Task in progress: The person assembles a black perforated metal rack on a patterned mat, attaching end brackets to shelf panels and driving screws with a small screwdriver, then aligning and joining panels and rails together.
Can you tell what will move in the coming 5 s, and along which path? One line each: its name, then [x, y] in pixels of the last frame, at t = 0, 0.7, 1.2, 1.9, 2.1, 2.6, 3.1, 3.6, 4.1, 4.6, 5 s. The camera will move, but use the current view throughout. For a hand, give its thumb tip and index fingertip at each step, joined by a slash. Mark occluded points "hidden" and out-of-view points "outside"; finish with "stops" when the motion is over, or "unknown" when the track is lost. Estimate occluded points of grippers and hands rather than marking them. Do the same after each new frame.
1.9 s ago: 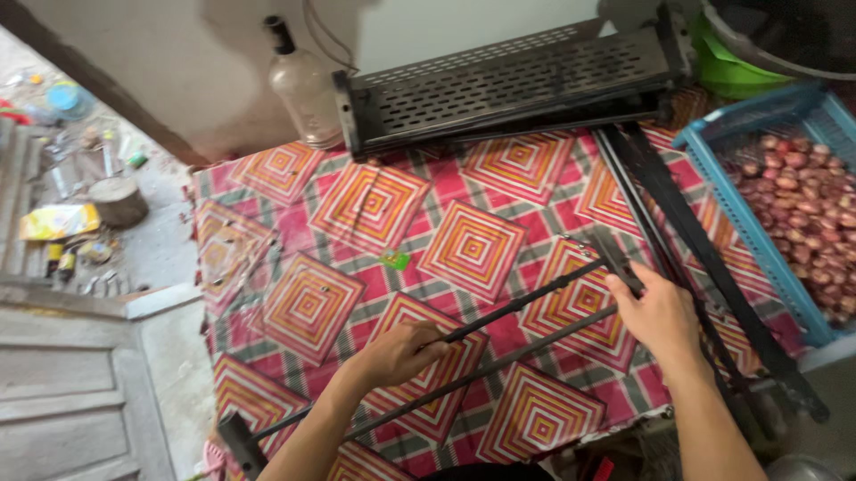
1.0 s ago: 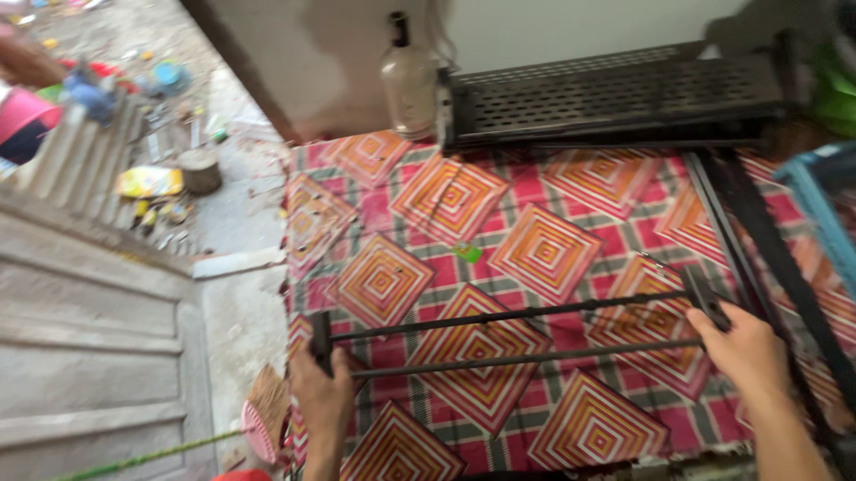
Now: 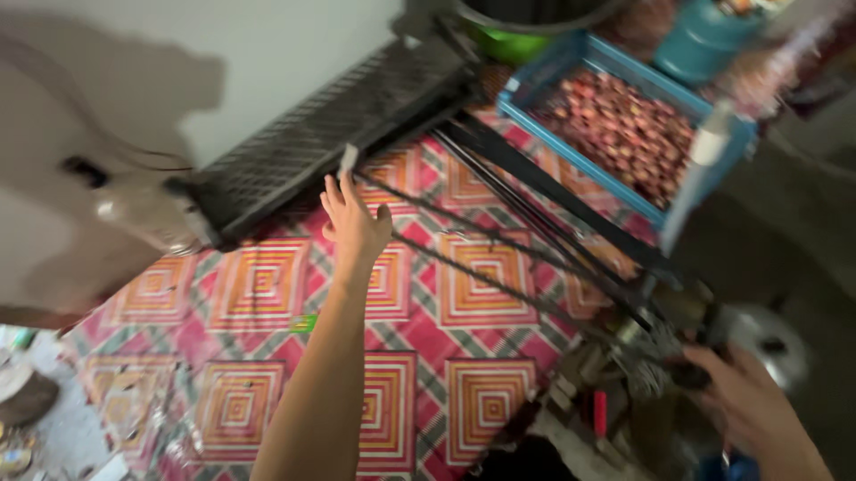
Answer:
black two-rod rail frame with end brackets: [508, 271] [556, 241] [561, 217] [571, 206] [576, 203] [551, 176] stops
black perforated shelf panel: [334, 134] [334, 134] [334, 134] [334, 134] [334, 134] [334, 134] [334, 134] [334, 134] [336, 121] [332, 116] [309, 192]
small clear and red screwdriver: hidden hidden [703, 397] [707, 394] [700, 395] [624, 351] [547, 306] [470, 261] [411, 224] [357, 190] [360, 271]
left hand: [385, 205]/[342, 162] [577, 220]/[542, 186] [545, 247]/[521, 220] [505, 273]/[489, 248] [503, 274]/[488, 249] [490, 273]/[477, 251] [460, 275]/[451, 258] [351, 339]/[348, 329] [338, 404]/[338, 391] [332, 403]/[334, 391] [276, 438]/[288, 418]
right hand: [692, 350]/[688, 340] [710, 321]/[709, 326] [703, 299]/[695, 321] [702, 304]/[703, 308] [699, 304]/[713, 300] [664, 284]/[695, 271] [579, 267]/[584, 259] [413, 205]/[416, 217] [333, 128]/[333, 136] [328, 124]/[334, 135] [312, 194]/[323, 203]

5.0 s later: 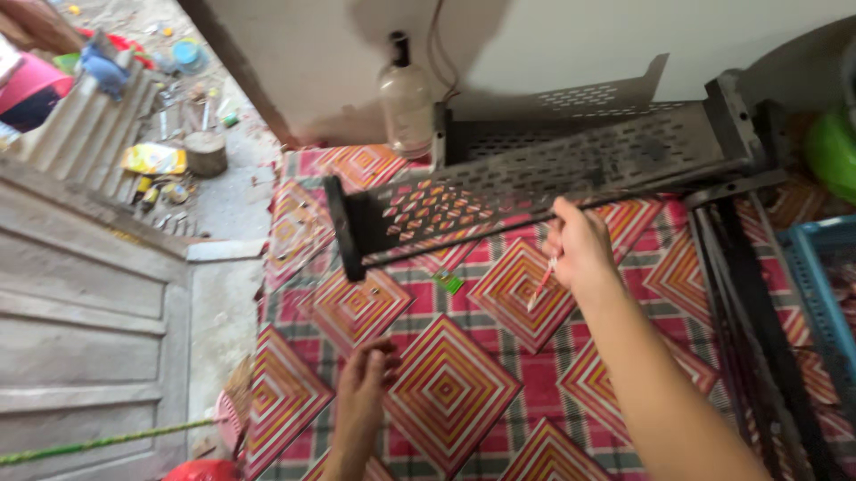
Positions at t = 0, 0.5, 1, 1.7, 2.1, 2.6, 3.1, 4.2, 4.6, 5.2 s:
black perforated shelf panel: [548, 184] [490, 356] [506, 397] [490, 402] stops
small clear and red screwdriver: [542, 285] outside outside hidden hidden hidden hidden hidden hidden hidden
small metal screw: [374, 290] [374, 290] [374, 290] [374, 290] [374, 290] [361, 256] [342, 237] hidden hidden hidden
small metal screw: [373, 172] [373, 172] [373, 172] [373, 172] [373, 172] [373, 172] [373, 172] [360, 205] [335, 236] hidden
left hand: [373, 353]/[388, 344] [282, 430]/[292, 412] [288, 429]/[293, 409] [263, 437]/[270, 396] [271, 422]/[277, 401] [275, 436]/[277, 423] [294, 444]/[294, 430] [297, 447]/[294, 434] [294, 447]/[293, 435] [382, 348]/[377, 323]
right hand: [557, 191]/[560, 205] [491, 390]/[493, 397] [500, 430]/[499, 439] [566, 466]/[582, 436] [399, 333]/[412, 309] [341, 260]/[353, 253] [327, 228]/[339, 225] [338, 205]/[343, 197] [314, 224]/[320, 220] [483, 285]/[487, 284]

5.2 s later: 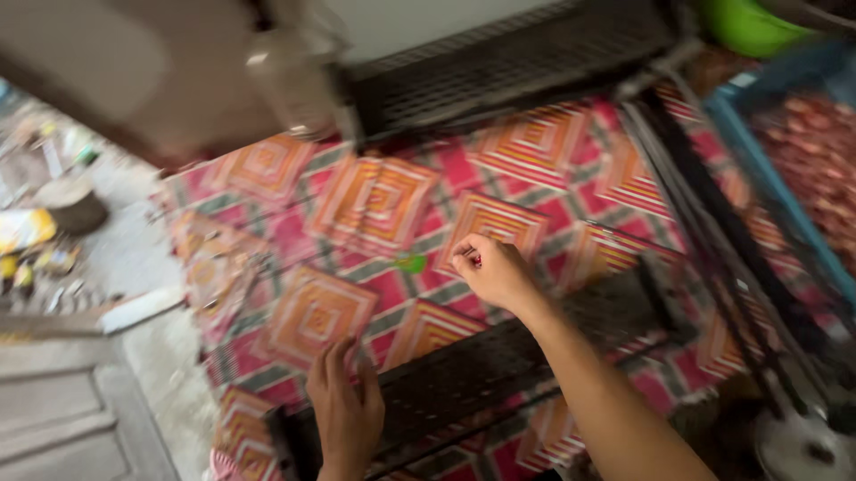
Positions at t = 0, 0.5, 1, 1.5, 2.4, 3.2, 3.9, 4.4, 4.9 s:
small bunch of screws: [599, 228] [599, 228] [600, 212] [583, 203] [250, 256] [260, 258] stops
left hand: [366, 363]/[351, 340] [484, 339]/[478, 315] [442, 374]/[431, 353] [432, 377]/[423, 355] [370, 450]/[366, 435] [343, 434]/[341, 418] [331, 440]/[332, 425] [317, 474]/[311, 455] outside
right hand: [449, 256]/[452, 253] [617, 230]/[612, 233] [602, 221]/[601, 219] [578, 217]/[583, 193] [214, 262]/[222, 249] [428, 243]/[435, 228] [313, 256]/[325, 255] [268, 279]/[275, 263] [407, 475]/[402, 453]

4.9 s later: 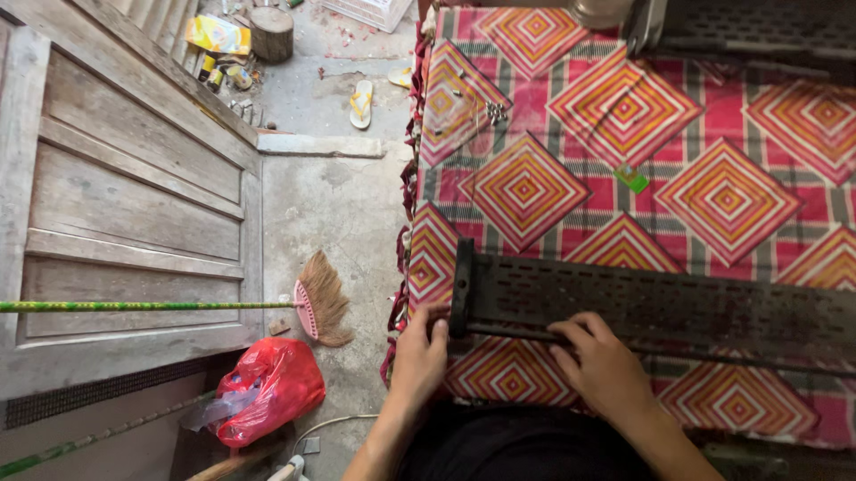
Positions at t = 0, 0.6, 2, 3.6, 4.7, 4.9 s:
black perforated shelf panel: [669, 314] [674, 312] [656, 282] hidden [646, 282] [643, 283]
small clear and red screwdriver: hidden hidden [509, 278] [478, 278] [460, 279] [451, 280]
left hand: [444, 321]/[443, 304] [451, 333]/[455, 301] [454, 305]/[445, 283] unknown
right hand: [555, 350]/[555, 332] [599, 338]/[574, 312] [506, 274]/[499, 251] [492, 282]/[490, 262] [468, 288]/[466, 266] [462, 288]/[453, 276]

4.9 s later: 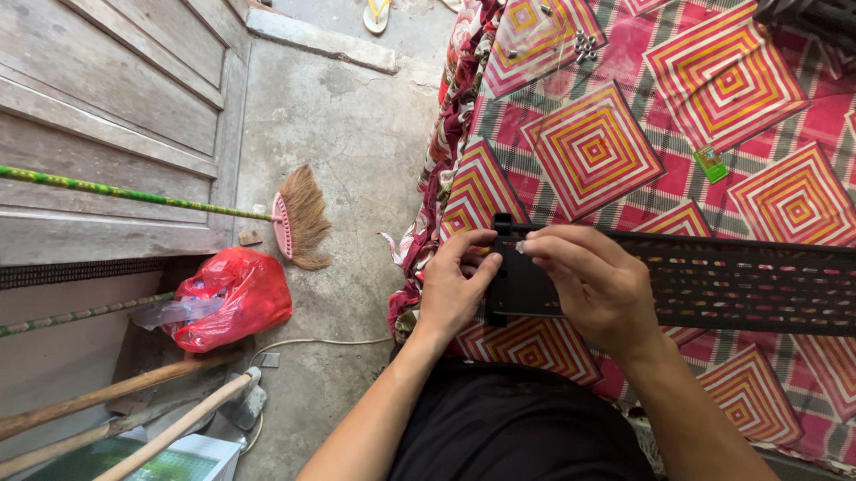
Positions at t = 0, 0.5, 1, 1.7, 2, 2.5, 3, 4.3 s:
black perforated shelf panel: [695, 282] [695, 283] [700, 285] [699, 284] [705, 283] [709, 288] [720, 292] [729, 299]
small clear and red screwdriver: [527, 246] [529, 248] [534, 243] [530, 246] [532, 243] [535, 248] [528, 247] [544, 252]
left hand: [497, 258]/[493, 234] [497, 258]/[493, 234] [497, 258]/[492, 234] [497, 256]/[492, 234] [497, 257]/[493, 233] [497, 257]/[493, 233] [506, 257]/[510, 228] [523, 252]/[526, 233]
right hand: [537, 257]/[534, 241] [536, 259]/[536, 239] [545, 249]/[544, 225] [535, 250]/[532, 224] [547, 246]/[541, 232] [526, 255]/[532, 229] [536, 252]/[524, 234] [533, 258]/[544, 235]

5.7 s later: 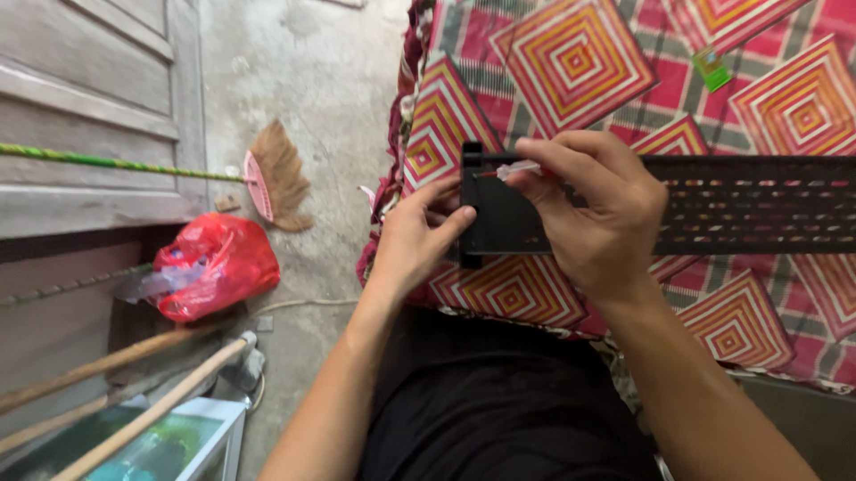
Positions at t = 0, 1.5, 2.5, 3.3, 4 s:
black perforated shelf panel: [682, 204] [652, 187] [672, 198] [684, 199] [696, 197]
small clear and red screwdriver: [516, 171] [485, 156] [511, 152] [594, 227] hidden
left hand: [471, 214]/[462, 178] [468, 192]/[459, 167] [468, 183]/[466, 169] [462, 186]/[457, 167] [457, 190]/[456, 173]
right hand: [513, 171]/[528, 135] [487, 165]/[484, 133] [522, 157]/[524, 118] [472, 174]/[475, 164] [550, 17]/outside

